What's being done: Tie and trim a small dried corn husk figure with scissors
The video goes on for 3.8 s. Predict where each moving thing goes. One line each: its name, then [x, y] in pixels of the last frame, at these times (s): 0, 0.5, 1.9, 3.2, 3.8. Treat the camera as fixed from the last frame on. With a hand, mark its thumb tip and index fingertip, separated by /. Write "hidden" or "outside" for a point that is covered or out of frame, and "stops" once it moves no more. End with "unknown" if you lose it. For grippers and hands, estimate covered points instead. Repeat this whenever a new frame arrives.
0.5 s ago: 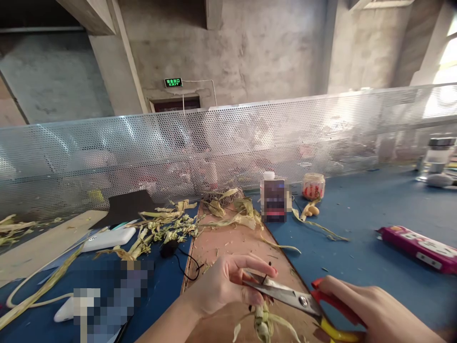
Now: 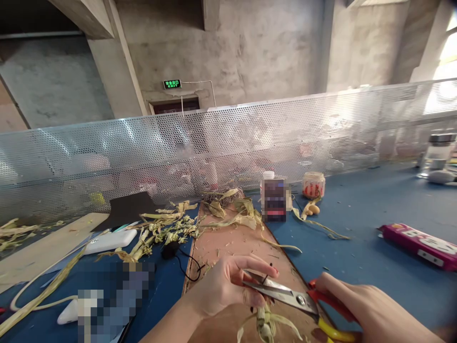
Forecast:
small dried corn husk figure: [266, 324] [258, 301] [266, 274] [284, 297] [288, 294]
red and yellow handled scissors: hidden hidden [278, 269] [299, 273] [288, 289]
left hand: [269, 310]/[276, 277] [257, 278]/[261, 255] [257, 260]/[264, 266] [257, 277]/[265, 280] [264, 287]/[263, 287]

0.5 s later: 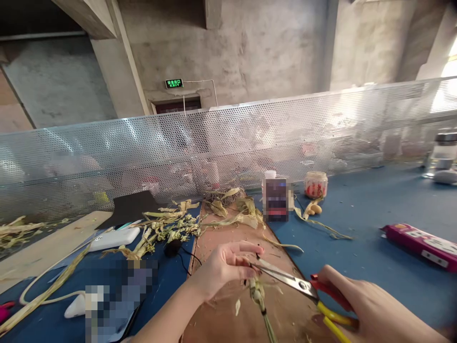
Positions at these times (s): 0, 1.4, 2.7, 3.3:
small dried corn husk figure: [259, 298] [267, 272] [285, 295] [289, 293]
red and yellow handled scissors: hidden [280, 267] [301, 271] [289, 288]
left hand: [259, 276]/[263, 253] [258, 259]/[265, 264] [259, 275]/[266, 278] [265, 285]/[265, 285]

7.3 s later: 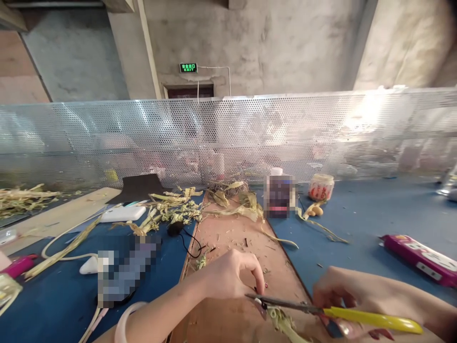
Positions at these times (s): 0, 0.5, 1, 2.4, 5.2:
small dried corn husk figure: [281, 322] [282, 328] [283, 333] [279, 333] [255, 285]
left hand: [265, 302]/[262, 298] [268, 309]/[263, 306] [269, 311]/[265, 308] [266, 310]/[265, 308] [242, 287]/[249, 278]

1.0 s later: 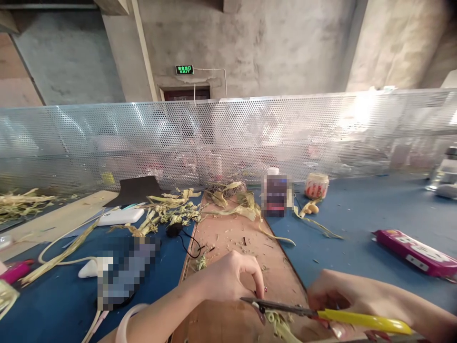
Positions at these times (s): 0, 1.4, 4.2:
small dried corn husk figure: [281, 327] [277, 327] [254, 282]
left hand: [268, 307]/[263, 303] [265, 305]/[264, 304] [241, 285]/[248, 276]
right hand: [332, 339]/[337, 330] [322, 342]/[329, 325] unknown

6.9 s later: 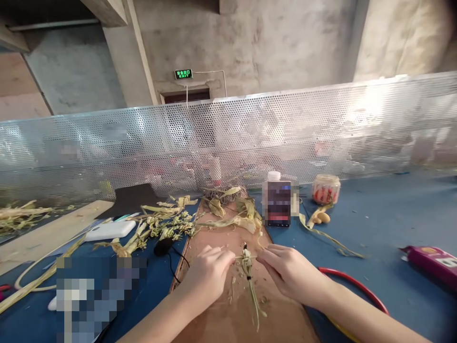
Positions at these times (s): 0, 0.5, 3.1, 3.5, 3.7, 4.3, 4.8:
small dried corn husk figure: [247, 267] [249, 268] [232, 260] [232, 272] [232, 276] [234, 288] [236, 290]
red and yellow handled scissors: [343, 291] [343, 291] [331, 295] [330, 312] [322, 324] [309, 335] [312, 337]
left hand: [224, 260]/[232, 269] [224, 260]/[233, 264] [227, 259]/[235, 257] [224, 272]/[231, 263] [225, 276]/[233, 264] [228, 289]/[239, 278] [231, 290]/[241, 279]
right hand: [266, 261]/[265, 272] [274, 262]/[267, 269] [348, 301]/[338, 283] [321, 322]/[324, 315] [314, 342]/[324, 339] outside outside

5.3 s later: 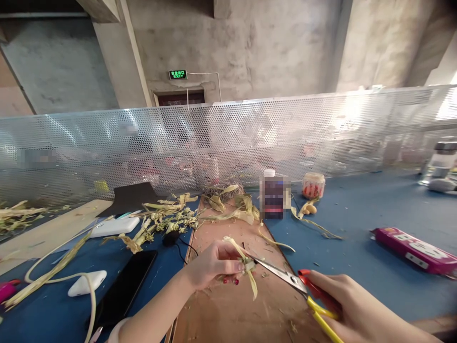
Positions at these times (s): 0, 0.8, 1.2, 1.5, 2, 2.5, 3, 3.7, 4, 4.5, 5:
small dried corn husk figure: [247, 267] [248, 273] [250, 274] [251, 276] [250, 261] [240, 242] [247, 260] [251, 267] [251, 268] [247, 264] [240, 241]
red and yellow handled scissors: [309, 294] [312, 303] [313, 303] [313, 305] [317, 283] [309, 282] [302, 282] [297, 288] [296, 289] [302, 287] [306, 291]
left hand: [244, 267]/[254, 263] [248, 278]/[258, 271] [247, 279]/[256, 271] [249, 282]/[260, 272] [245, 262]/[251, 254] [236, 244]/[238, 232] [241, 262]/[244, 247] [245, 270]/[247, 255] [243, 271]/[247, 256] [241, 264]/[248, 253] [234, 244]/[239, 235]
right hand: [309, 307]/[314, 309] [317, 313]/[306, 305] [314, 315]/[310, 312] [313, 318]/[312, 313] [307, 292]/[316, 304] unknown

